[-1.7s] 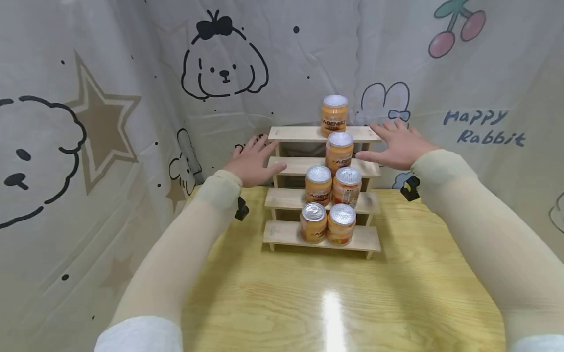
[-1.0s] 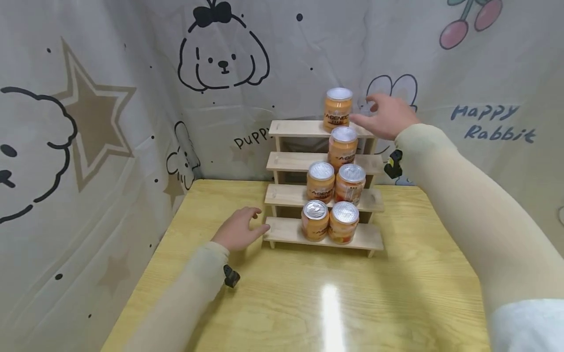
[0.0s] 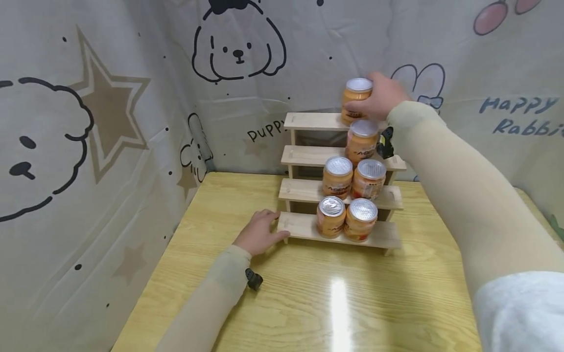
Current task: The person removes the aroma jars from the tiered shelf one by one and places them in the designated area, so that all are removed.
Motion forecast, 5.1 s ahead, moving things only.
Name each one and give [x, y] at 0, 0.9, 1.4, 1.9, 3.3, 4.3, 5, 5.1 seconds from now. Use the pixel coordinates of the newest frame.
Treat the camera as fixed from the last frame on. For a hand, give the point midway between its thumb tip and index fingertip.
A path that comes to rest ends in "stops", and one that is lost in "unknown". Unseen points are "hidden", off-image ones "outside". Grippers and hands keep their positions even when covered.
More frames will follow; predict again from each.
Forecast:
orange aroma jar with foil top: [356, 100] [435, 99] [439, 158] [418, 199] [410, 204] stops
orange aroma jar with foil top: [362, 141] [362, 141] [362, 141] [362, 141] [362, 141] [362, 139] [400, 131] [412, 132]
right hand: [353, 94] [432, 93] [434, 153] [412, 195] [401, 137] [355, 135] [394, 125] [406, 127]

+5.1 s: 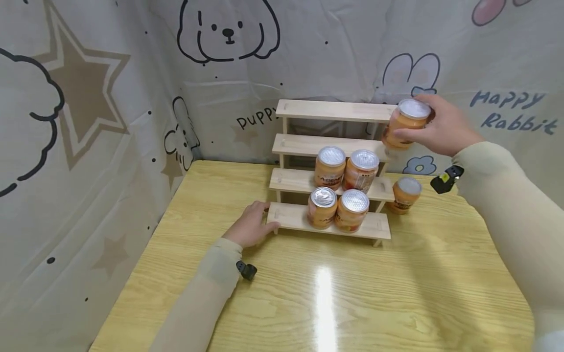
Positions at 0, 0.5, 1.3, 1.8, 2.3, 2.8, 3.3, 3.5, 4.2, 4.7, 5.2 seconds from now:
orange aroma jar with foil top: [406, 123] [455, 156] [437, 197] [437, 200] stops
orange aroma jar with foil top: [361, 170] [361, 170] [361, 170] [361, 170] [361, 170] [361, 170] [361, 170] [361, 170] [391, 168] [436, 193] [445, 216]
right hand: [399, 118] [443, 151] [429, 192] [428, 193] [421, 157] [380, 156] [354, 164] [352, 168] [381, 163] [424, 185] [433, 210]

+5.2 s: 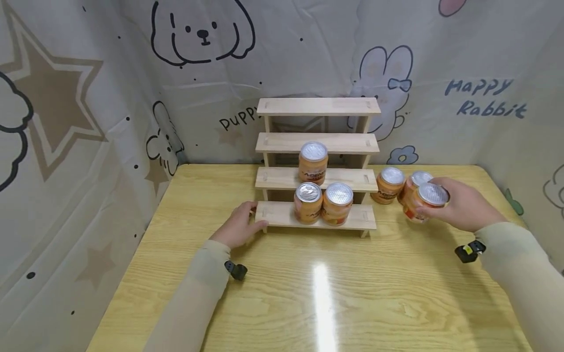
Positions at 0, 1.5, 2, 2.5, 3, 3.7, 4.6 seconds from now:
orange aroma jar with foil top: [426, 202] [408, 216] stops
orange aroma jar with foil top: [313, 162] [313, 162] [313, 162] [313, 162] [315, 162] [346, 162] [404, 183]
right hand: [416, 198] [389, 167] [332, 153] [310, 158] [309, 160] [340, 159] [398, 179]

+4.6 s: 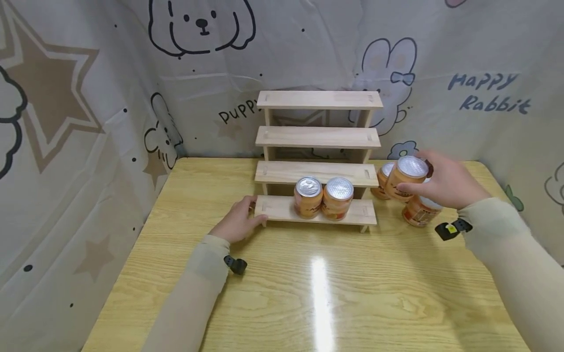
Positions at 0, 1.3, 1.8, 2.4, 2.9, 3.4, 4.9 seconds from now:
orange aroma jar with foil top: [405, 178] [391, 200] stops
orange aroma jar with foil top: [337, 198] [337, 198] [337, 198] [337, 197] [340, 198] [375, 199] [434, 230]
right hand: [399, 174] [385, 195] [384, 182] [337, 189] [334, 195] [368, 195] [424, 224]

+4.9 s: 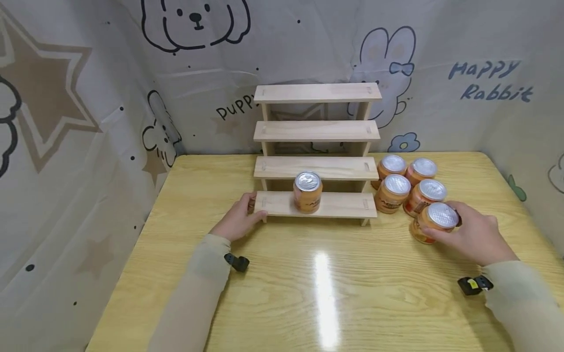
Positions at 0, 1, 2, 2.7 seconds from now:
orange aroma jar with foil top: [308, 192] [308, 192] [318, 191] [401, 196]
right hand: [425, 216] [328, 185] [314, 192] [394, 190]

